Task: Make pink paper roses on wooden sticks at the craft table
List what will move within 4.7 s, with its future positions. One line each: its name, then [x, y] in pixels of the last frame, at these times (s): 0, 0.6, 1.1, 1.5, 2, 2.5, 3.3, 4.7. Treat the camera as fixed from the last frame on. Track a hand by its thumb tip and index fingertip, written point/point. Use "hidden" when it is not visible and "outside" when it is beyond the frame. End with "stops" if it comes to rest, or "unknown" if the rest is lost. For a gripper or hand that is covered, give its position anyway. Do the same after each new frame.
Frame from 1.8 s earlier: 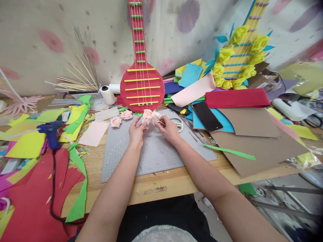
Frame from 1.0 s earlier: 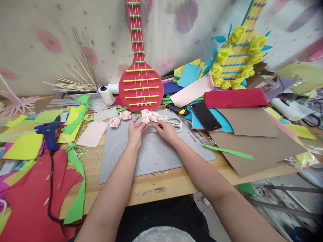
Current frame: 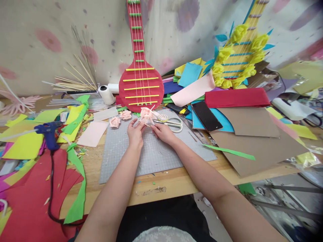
pink paper rose: [146, 115] [145, 115] [143, 116] [146, 116] [144, 117] [143, 118] [155, 119] [144, 119]
thin wooden stick: [150, 126] [150, 125] [149, 125] [151, 125] [150, 125] [150, 126] [161, 134] [152, 125]
left hand: [143, 121]/[137, 120] [142, 120]/[136, 118] [141, 120]/[132, 123] [144, 122]/[138, 120] [141, 122]/[132, 123] [141, 122]/[133, 123] [154, 122]/[143, 120] [142, 122]/[134, 121]
right hand: [151, 126]/[153, 133] [151, 128]/[152, 130] [150, 129]/[151, 129] [153, 126]/[154, 132] [151, 128]/[154, 131] [153, 124]/[154, 126] [157, 118]/[157, 119] [152, 126]/[157, 130]

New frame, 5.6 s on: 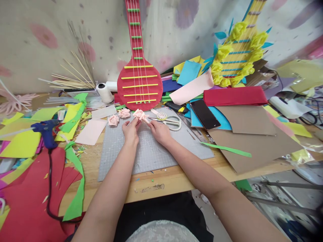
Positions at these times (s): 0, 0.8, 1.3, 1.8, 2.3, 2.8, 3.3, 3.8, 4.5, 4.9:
pink paper rose: [140, 115] [139, 117] [140, 117] [141, 117] [140, 117] [138, 117] [154, 115] [151, 118] stops
thin wooden stick: [154, 119] [153, 119] [152, 119] [152, 119] [152, 119] [151, 117] [159, 109] [154, 112] [154, 123] [151, 122]
left hand: [137, 118]/[128, 121] [135, 120]/[127, 122] [137, 121]/[128, 122] [137, 120]/[129, 121] [137, 119]/[127, 121] [134, 120]/[127, 120] [147, 121]/[141, 121] [151, 124]/[144, 119] [147, 120]/[139, 118] [145, 119]/[140, 120]
right hand: [148, 124]/[149, 125] [149, 125]/[150, 125] [149, 125]/[150, 126] [150, 125]/[151, 126] [149, 128]/[150, 128] [150, 123]/[152, 125] [155, 118]/[158, 121] [152, 121]/[155, 123] [152, 125]/[154, 128] [154, 127]/[153, 127]

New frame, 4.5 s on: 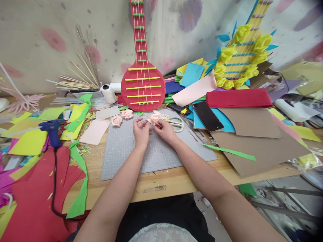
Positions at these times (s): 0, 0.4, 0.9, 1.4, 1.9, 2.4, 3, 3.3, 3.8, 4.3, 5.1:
pink paper rose: [155, 118] [156, 119] [155, 118] [153, 117] [148, 114] [149, 114] [146, 112] [146, 113] [147, 114] [153, 115] [154, 117]
thin wooden stick: [156, 124] [153, 123] [153, 122] [153, 121] [152, 122] [151, 123] [150, 125] [150, 126] [150, 126] [156, 132] [156, 135]
left hand: [150, 121]/[142, 119] [148, 120]/[143, 121] [150, 123]/[144, 117] [148, 122]/[143, 118] [144, 121]/[139, 113] [145, 120]/[141, 115] [143, 120]/[136, 119] [143, 120]/[135, 119] [142, 121]/[136, 120] [147, 120]/[139, 118] [146, 121]/[139, 120]
right hand: [155, 126]/[156, 129] [156, 128]/[156, 128] [156, 125]/[155, 125] [155, 124]/[153, 122] [154, 124]/[155, 126] [154, 124]/[156, 128] [152, 126]/[154, 131] [152, 125]/[153, 131] [152, 126]/[152, 127] [150, 124]/[156, 116] [153, 124]/[157, 115]

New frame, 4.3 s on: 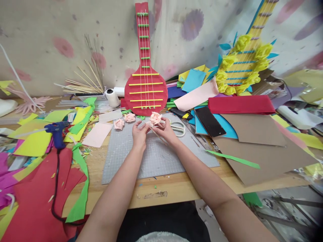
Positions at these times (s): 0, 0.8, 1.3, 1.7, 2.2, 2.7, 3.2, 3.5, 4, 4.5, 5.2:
pink paper rose: [155, 119] [156, 121] [149, 118] stops
thin wooden stick: [158, 136] [158, 139] [153, 131] [153, 130] [154, 129] [153, 130] [152, 130] [152, 129] [152, 128] [150, 125] [155, 124]
left hand: [149, 124]/[141, 122] [148, 125]/[141, 124] [145, 124]/[137, 127] [144, 124]/[136, 125] [145, 125]/[136, 126] [146, 124]/[137, 125] [145, 124]/[137, 125] [144, 124]/[137, 124] [143, 123]/[134, 125] [143, 123]/[138, 123] [143, 124]/[138, 124]
right hand: [152, 128]/[158, 120] [155, 128]/[159, 119] [152, 132]/[157, 134] [153, 131]/[158, 133] [155, 131]/[158, 132] [154, 132]/[158, 134] [154, 131]/[157, 135] [154, 130]/[156, 135] [153, 130]/[154, 132] stops

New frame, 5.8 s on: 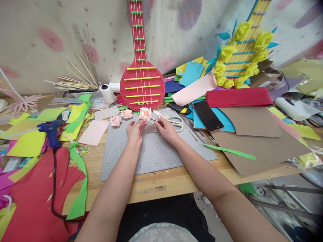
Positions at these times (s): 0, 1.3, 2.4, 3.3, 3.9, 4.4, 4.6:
pink paper rose: [145, 114] [145, 115] [143, 117] [143, 117] [138, 115] [147, 117] [149, 116]
thin wooden stick: [153, 120] [153, 120] [150, 123] [149, 125] [147, 123] [155, 121] [154, 114]
left hand: [142, 120]/[134, 121] [142, 120]/[134, 121] [139, 121]/[130, 121] [140, 120]/[130, 122] [134, 120]/[127, 121] [144, 121]/[139, 120] [145, 120]/[142, 121]

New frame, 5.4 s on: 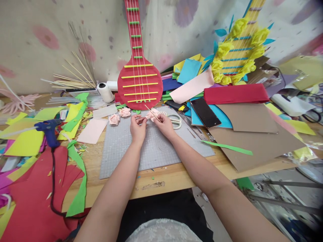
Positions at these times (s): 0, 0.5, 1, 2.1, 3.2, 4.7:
pink paper rose: [153, 115] [150, 119] [151, 119] [145, 115] stops
thin wooden stick: [152, 112] [152, 121] [149, 122] stops
left hand: [147, 119]/[141, 117] [146, 119]/[138, 116] [146, 120]/[142, 119] [145, 122]/[140, 114] [144, 120]/[137, 116] [141, 119]/[133, 117]
right hand: [153, 119]/[157, 122] [152, 124]/[154, 126] [153, 126]/[152, 128] [152, 122]/[154, 124] [149, 122]/[152, 130] [151, 124]/[152, 127]

